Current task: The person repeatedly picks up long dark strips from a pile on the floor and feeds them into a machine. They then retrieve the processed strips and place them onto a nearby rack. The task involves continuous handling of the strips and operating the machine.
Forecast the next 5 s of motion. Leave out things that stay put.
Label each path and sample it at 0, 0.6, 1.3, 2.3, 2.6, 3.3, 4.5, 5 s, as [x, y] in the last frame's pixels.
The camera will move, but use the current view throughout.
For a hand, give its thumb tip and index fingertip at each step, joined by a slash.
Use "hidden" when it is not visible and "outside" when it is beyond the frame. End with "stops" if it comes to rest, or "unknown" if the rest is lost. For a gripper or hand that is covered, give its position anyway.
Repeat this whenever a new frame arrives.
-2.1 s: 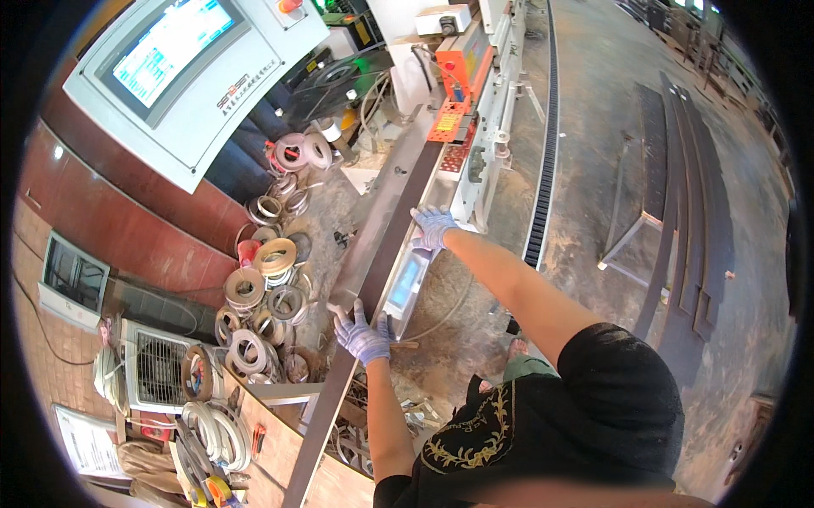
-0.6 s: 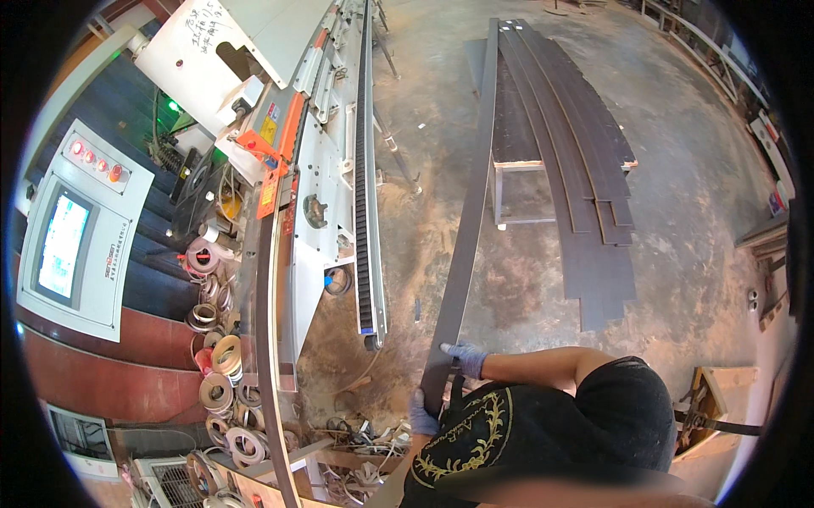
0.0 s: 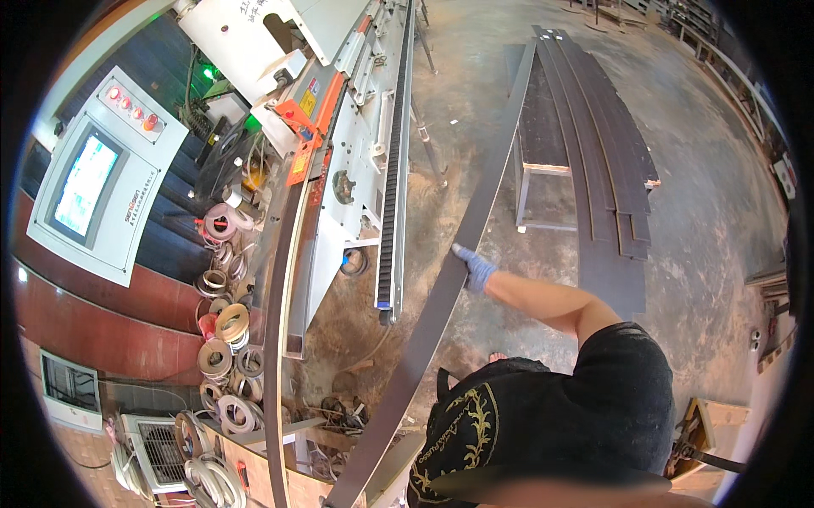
long dark wood strip: [466, 241] [425, 300] [396, 397] [310, 410] [322, 407] [320, 405] [318, 408] [298, 403]
left hand: outside/[336, 492] [348, 471]/[354, 453] outside/[337, 490] [321, 468]/[291, 467] [326, 465]/[297, 463] [325, 464]/[297, 463] [324, 463]/[297, 463] [306, 450]/[284, 452]
right hand: [452, 246]/[447, 254] [402, 338]/[392, 345] [433, 302]/[423, 312] [309, 422]/[319, 428] [361, 382]/[363, 387] [460, 363]/[466, 356] stops

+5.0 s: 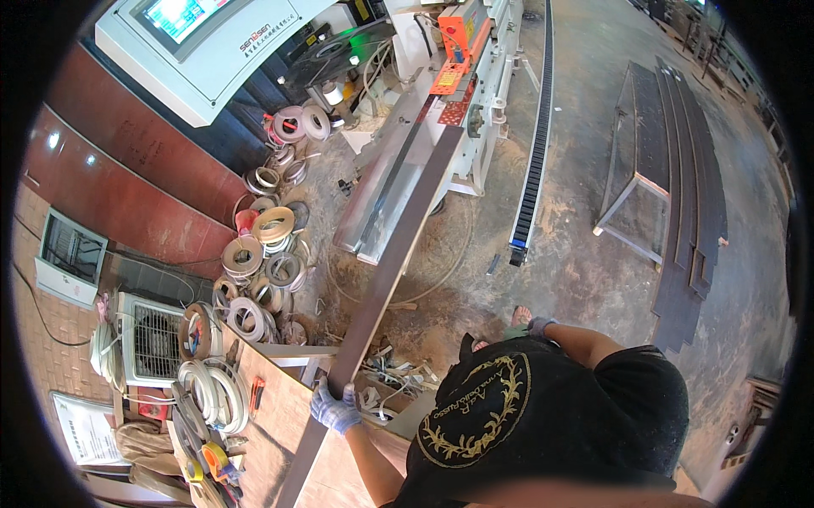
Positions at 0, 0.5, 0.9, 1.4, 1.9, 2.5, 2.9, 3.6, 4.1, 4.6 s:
long dark wood strip: [364, 325] [354, 287] [357, 272] [358, 272] [359, 272] [359, 271] [358, 270] [324, 374] [318, 388] [306, 407]
left hand: [356, 382]/[324, 379] [356, 315]/[327, 314] [363, 295]/[333, 296] [363, 294]/[334, 294] [364, 294]/[334, 293] [364, 294]/[335, 293] [363, 294]/[335, 292] [368, 288]/[340, 289] [371, 283]/[342, 284] [371, 280]/[342, 279]
right hand: [524, 335]/[527, 331] [525, 335]/[529, 330] [526, 336]/[531, 331] [527, 334]/[532, 330] [526, 335]/[532, 331] [528, 335]/[532, 332] [529, 335]/[532, 332] [518, 307]/[518, 306] [462, 285]/[458, 283] [395, 221]/[396, 195]

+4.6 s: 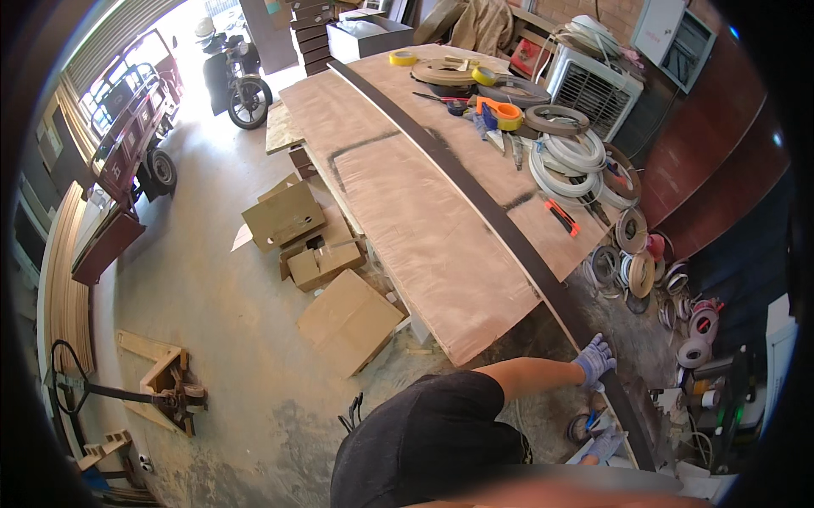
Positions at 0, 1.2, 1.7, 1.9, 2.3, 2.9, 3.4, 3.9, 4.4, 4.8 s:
long dark wood strip: [521, 251] [621, 395] [626, 409] [618, 400] [644, 459] stops
left hand: [598, 391]/[611, 363] [594, 393]/[610, 369] [563, 395]/[583, 383] [558, 407]/[577, 402] [508, 460]/[520, 465] [468, 490]/[481, 493] unknown
right hand: [614, 423]/[628, 431] [613, 413]/[624, 426] [630, 447]/[639, 457] [618, 446]/[627, 453] outside outside outside outside outside outside

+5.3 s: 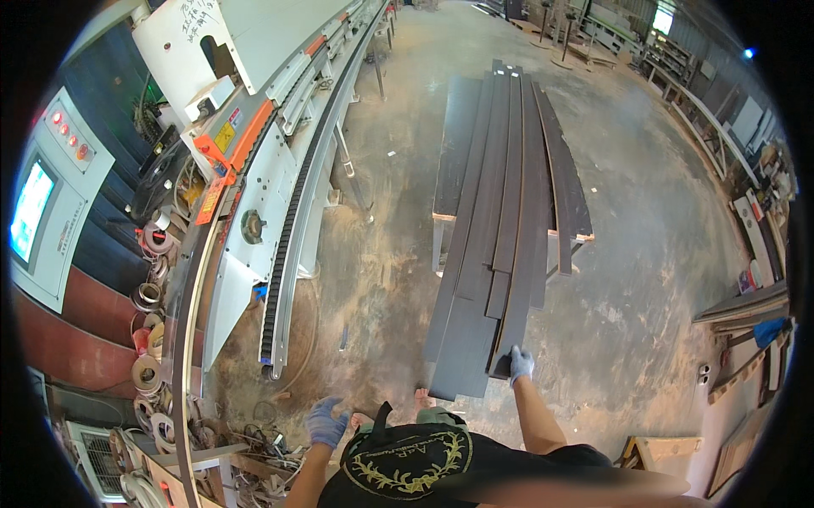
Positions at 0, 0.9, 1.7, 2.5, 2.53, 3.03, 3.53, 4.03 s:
long dark wood strip: [529, 216] [389, 321] [281, 485] [193, 440] [191, 432] [179, 431] stops
left hand: [349, 413]/[339, 399] [319, 435]/[324, 428] outside/[253, 504] [235, 477]/[206, 465] [230, 478]/[202, 466] [210, 477]/[193, 474] stops
right hand: [514, 344]/[515, 350] [401, 330]/[397, 330] [420, 303]/[402, 309] [223, 427]/[225, 437] [220, 426]/[222, 434] [344, 393]/[352, 385] [366, 408]/[376, 402] [361, 413]/[371, 407]

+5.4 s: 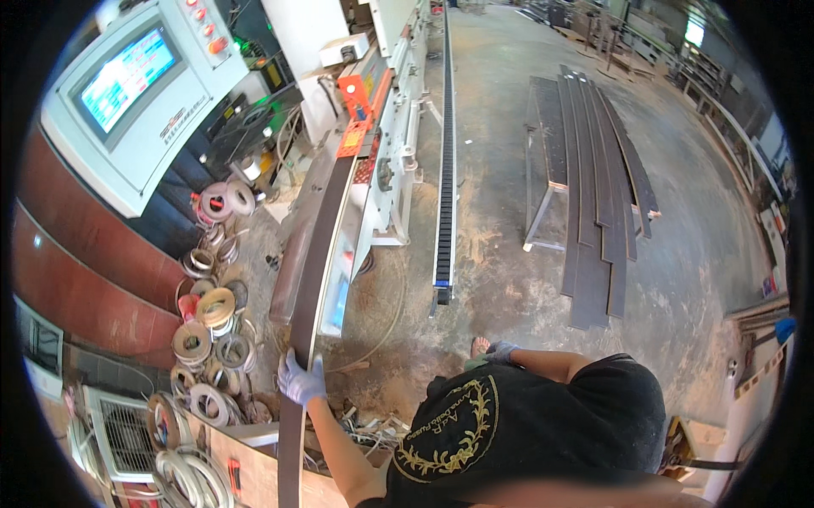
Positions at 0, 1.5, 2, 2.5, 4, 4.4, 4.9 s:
long dark wood strip: [303, 337] [293, 370] [293, 374] [294, 367] [295, 357] [296, 355] [299, 334]
left hand: [318, 361]/[289, 352] [307, 400]/[280, 393] [309, 399]/[282, 392] [309, 398]/[282, 392] [308, 395]/[283, 388] [308, 393]/[283, 386] [313, 365]/[288, 360]
right hand: [483, 358]/[487, 355] [316, 312]/[322, 275] [323, 312]/[322, 276] [325, 315]/[322, 276] unknown

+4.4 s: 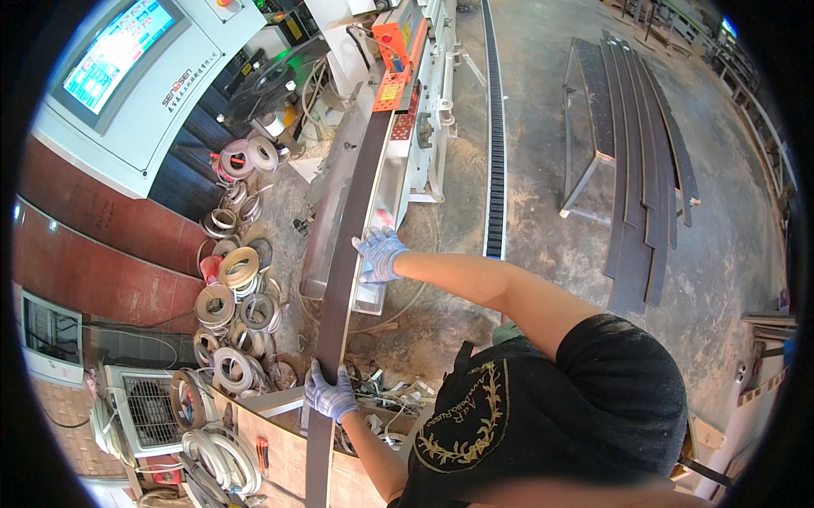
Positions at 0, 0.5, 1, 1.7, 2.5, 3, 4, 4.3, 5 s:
long dark wood strip: [332, 337] [335, 313] [387, 195] stops
long dark strip with white label: hidden hidden hidden [662, 176] [650, 150] [625, 189] [502, 379] [488, 361] [339, 383]
left hand: [342, 369]/[315, 363] [347, 340]/[320, 335] [404, 323]/[384, 308] [491, 358]/[478, 346] [498, 378]/[484, 371] [557, 324]/[549, 319] [419, 466]/[416, 444] [410, 466]/[407, 464] [356, 437]/[322, 437]
right hand: [363, 279]/[356, 238] [368, 251]/[363, 213] [446, 273]/[439, 252] [634, 261]/[643, 259] [627, 232]/[645, 221] [571, 307]/[560, 311] [601, 202]/[584, 207] [553, 217]/[538, 227] [385, 330]/[383, 330]

